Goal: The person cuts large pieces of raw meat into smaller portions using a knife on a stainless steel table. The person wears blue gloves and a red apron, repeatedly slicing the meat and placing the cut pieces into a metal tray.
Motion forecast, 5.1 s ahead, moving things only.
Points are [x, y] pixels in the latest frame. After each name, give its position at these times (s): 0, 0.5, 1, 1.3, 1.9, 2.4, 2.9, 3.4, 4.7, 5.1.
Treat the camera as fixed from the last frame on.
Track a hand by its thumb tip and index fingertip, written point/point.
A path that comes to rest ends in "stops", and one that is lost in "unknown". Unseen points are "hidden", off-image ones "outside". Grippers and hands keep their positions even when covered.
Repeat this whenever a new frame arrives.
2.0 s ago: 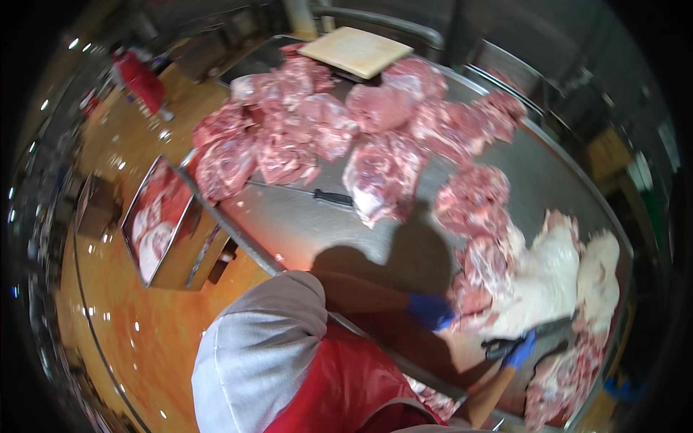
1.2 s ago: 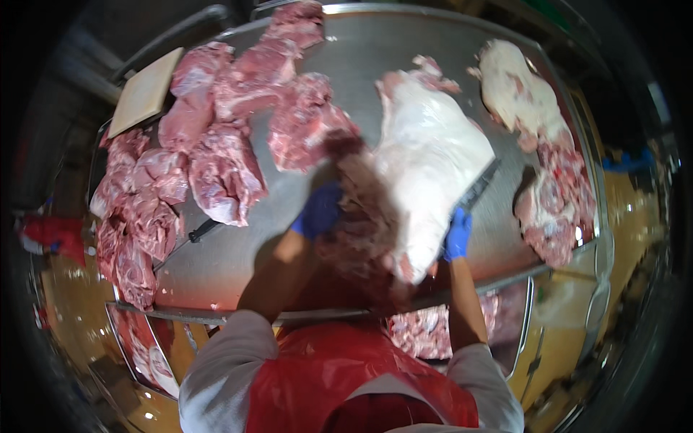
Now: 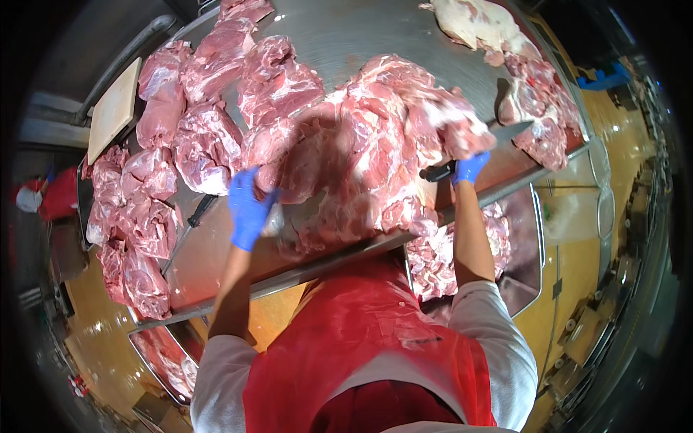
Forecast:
large black-handled butcher knife: [487, 142] [467, 115] [407, 151] [440, 143] [417, 87] [473, 126] [450, 129] [430, 120] [408, 174] [423, 168]
large boneless slab of pork: [357, 152] [370, 128] [377, 103] [382, 106] [382, 128] [384, 115] [377, 123] [355, 150] [361, 143] [375, 142]
left hand: [277, 191]/[260, 170] [309, 128]/[294, 105] [373, 77]/[367, 67] [359, 109]/[351, 93] [348, 154]/[340, 123] [395, 155]/[394, 136] [329, 121]/[325, 110] [329, 160]/[323, 147] [355, 191]/[349, 165] [389, 200]/[392, 182]
right hand: [472, 133]/[473, 128] [464, 107]/[468, 109] [402, 161]/[406, 161] [424, 149]/[429, 148] [411, 103]/[418, 93] [457, 120]/[458, 123] [440, 133]/[443, 135] [425, 124]/[426, 120] [413, 201]/[422, 184] [423, 196]/[428, 178]

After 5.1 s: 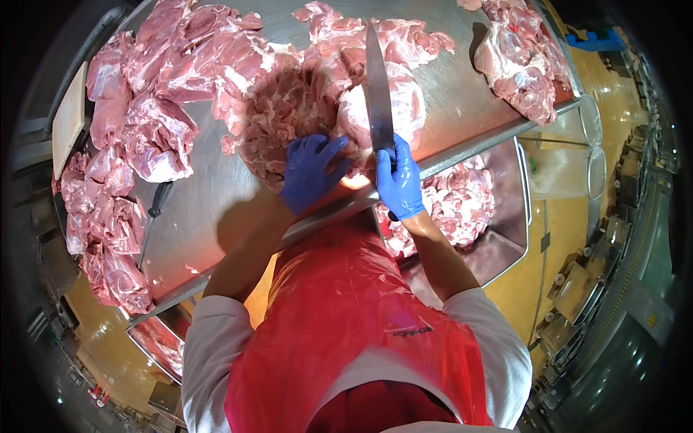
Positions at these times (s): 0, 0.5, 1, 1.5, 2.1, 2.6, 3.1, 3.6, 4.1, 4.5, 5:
large black-handled butcher knife: [381, 121] [364, 142] [351, 122] [391, 203] [353, 145] [349, 145] [330, 88] [352, 160] [322, 78] [328, 129] [369, 149]
large boneless slab of pork: [325, 97] [308, 101] [315, 105] [320, 102] [309, 100] [308, 97] [296, 88] [298, 92] [299, 82] [301, 87] [284, 105]
left hand: [347, 160]/[347, 140] [330, 165]/[329, 145] [344, 150]/[341, 146] [342, 146]/[337, 145] [337, 141]/[329, 142] [331, 139]/[322, 143] [313, 126]/[306, 130] [229, 148]/[225, 150] [314, 148]/[315, 132] [300, 144]/[293, 125] [276, 191]/[273, 174]
right hand: [383, 154]/[389, 132] [372, 175]/[376, 152] [359, 159]/[369, 124] [415, 251]/[409, 221] [370, 198]/[372, 162] [351, 180]/[354, 140] [336, 145]/[337, 101] [373, 203]/[369, 161] [329, 119]/[331, 78] [335, 163]/[338, 126] [362, 165]/[373, 143]

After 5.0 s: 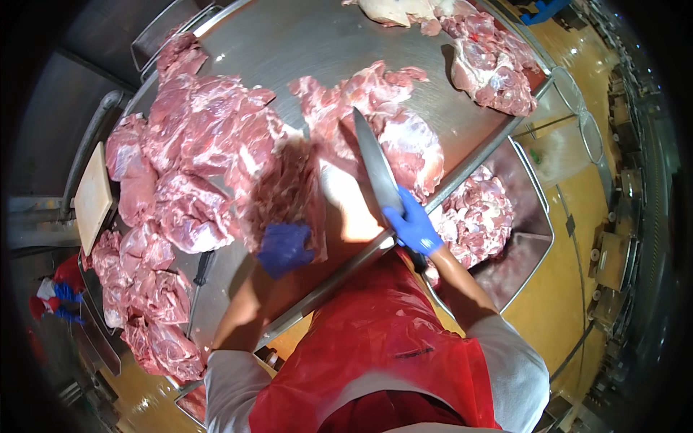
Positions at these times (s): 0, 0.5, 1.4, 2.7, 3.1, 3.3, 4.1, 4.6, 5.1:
large black-handled butcher knife: [386, 189] [441, 148] [363, 203] [341, 197] [351, 235] [439, 199] [387, 143] [422, 198] [395, 94]
large boneless slab of pork: [303, 168] [336, 163] [303, 192] [285, 202] [276, 200] [284, 210] [284, 180] [336, 166] [343, 155]
rounded pork shank cut: hidden hidden [371, 150] [371, 150] [371, 150] [371, 150] [314, 66] [301, 41] [301, 41]
left hand: [314, 246]/[307, 231] [364, 84]/[363, 77] [309, 66]/[314, 64] [305, 118]/[312, 115] [231, 112]/[234, 99] [296, 167]/[287, 141] [289, 242]/[273, 236] [313, 110]/[300, 89] [295, 176]/[275, 144]
right hand: [384, 205]/[388, 183] [436, 156]/[436, 146] [369, 217]/[375, 179] [336, 204]/[345, 164] [369, 256]/[369, 209] [434, 221]/[432, 209] [387, 157]/[387, 153] [413, 211]/[410, 209] [389, 101]/[398, 103]

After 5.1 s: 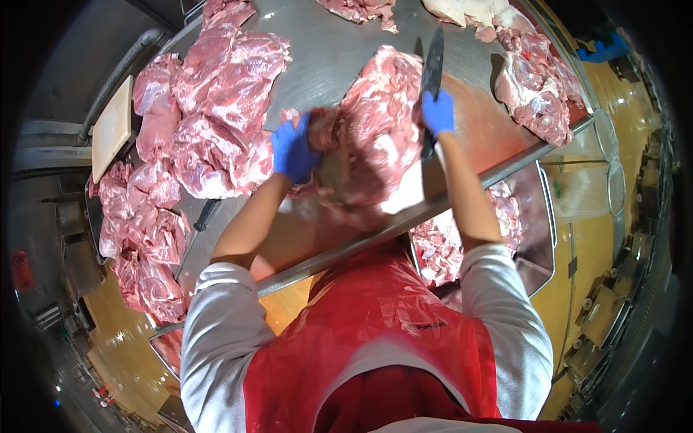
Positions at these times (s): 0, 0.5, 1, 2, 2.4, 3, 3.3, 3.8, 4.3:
large black-handled butcher knife: [431, 87] [348, 127] [285, 110] [384, 90] [363, 89] [329, 192] [328, 175] [233, 137] [376, 148]
large boneless slab of pork: [368, 135] [379, 113] [374, 90] [351, 114] [337, 126] [356, 131] [293, 154] [290, 167] [290, 167]
strip of pork fat trimming: hidden hidden hidden hidden hidden [294, 160] [303, 152] [267, 126] hidden
left hand: [317, 145]/[304, 111] [301, 157]/[297, 126] [452, 185]/[452, 183] [302, 147]/[297, 132] [314, 165]/[308, 162] [299, 168]/[301, 162] [364, 122]/[362, 120] [418, 103]/[415, 110] [353, 153]/[345, 121]
right hand: [423, 92]/[432, 97] [364, 151]/[360, 121] [324, 184]/[326, 182] [374, 104]/[387, 86] [367, 101]/[375, 77] [338, 199]/[325, 180] [300, 192]/[304, 173] [230, 147]/[235, 123] [372, 154]/[372, 156]

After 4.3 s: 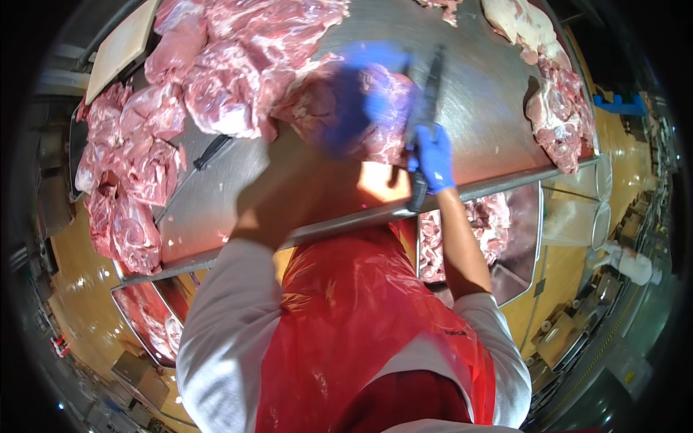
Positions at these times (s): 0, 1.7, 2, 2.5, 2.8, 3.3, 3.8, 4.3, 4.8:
large black-handled butcher knife: [424, 124] [453, 70] [444, 70] [281, 114] [282, 122] [305, 171] [290, 186] [444, 144] [385, 122]
large boneless slab of pork: [352, 108] [373, 103] [361, 110] [367, 110] [364, 109] [349, 118] [399, 169] [328, 138] [349, 124]
small scrap of pork: hidden hidden hidden [283, 134] [281, 133] [271, 103] [355, 71] hidden hidden
left hand: [423, 121]/[423, 88] [324, 116]/[310, 90] [304, 116]/[298, 109] [295, 133]/[282, 130] [291, 130]/[277, 130] [286, 117]/[281, 113] [361, 99]/[363, 76] [252, 127]/[248, 117] [329, 113]/[330, 99]
right hand: [419, 129]/[417, 131] [449, 71]/[453, 79] [432, 82]/[436, 85] [312, 134]/[293, 113] [317, 137]/[289, 111] [307, 169]/[297, 136] [306, 179]/[307, 153] [432, 144]/[426, 148] [358, 147]/[358, 148]

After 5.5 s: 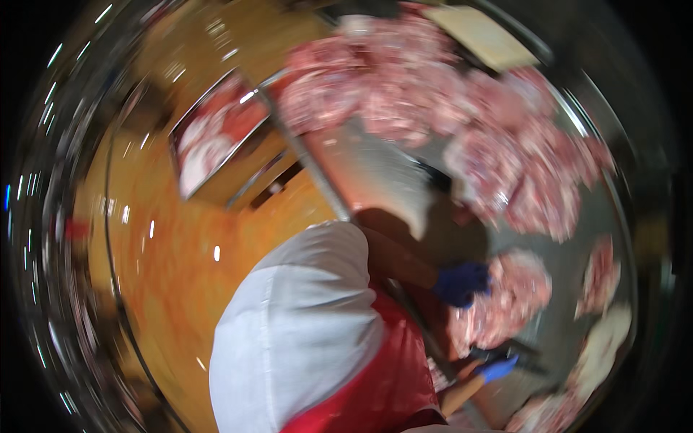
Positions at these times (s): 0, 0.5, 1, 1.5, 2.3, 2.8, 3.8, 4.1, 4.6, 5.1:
large black-handled butcher knife: [507, 358] [512, 342] [474, 321] [508, 271] [488, 296] [499, 238] [503, 318] [581, 218] [456, 385] [410, 418]
large boneless slab of pork: [500, 298] [510, 298] [509, 306] [508, 304] [518, 304] [530, 317] [481, 298] [543, 193] [549, 146] [549, 146]
hand-sized slice of pork: hidden hidden hidden hidden [494, 263] [505, 299] hidden hidden hidden hidden
left hand: [472, 299]/[485, 292] [490, 280]/[493, 261] [484, 274]/[493, 264] [474, 275]/[481, 268] [482, 261]/[485, 254] [505, 284]/[511, 282] [484, 279]/[487, 274] [553, 174]/[554, 173] [439, 309]/[441, 311] [534, 413]/[551, 413]
right hand: [515, 352]/[510, 341] [489, 330]/[492, 330] [463, 332]/[472, 328] [476, 300]/[504, 286] [463, 315]/[490, 301] [477, 269]/[494, 265] [499, 320]/[498, 317] [580, 220]/[575, 217] [450, 384]/[448, 382] [399, 414]/[397, 411]

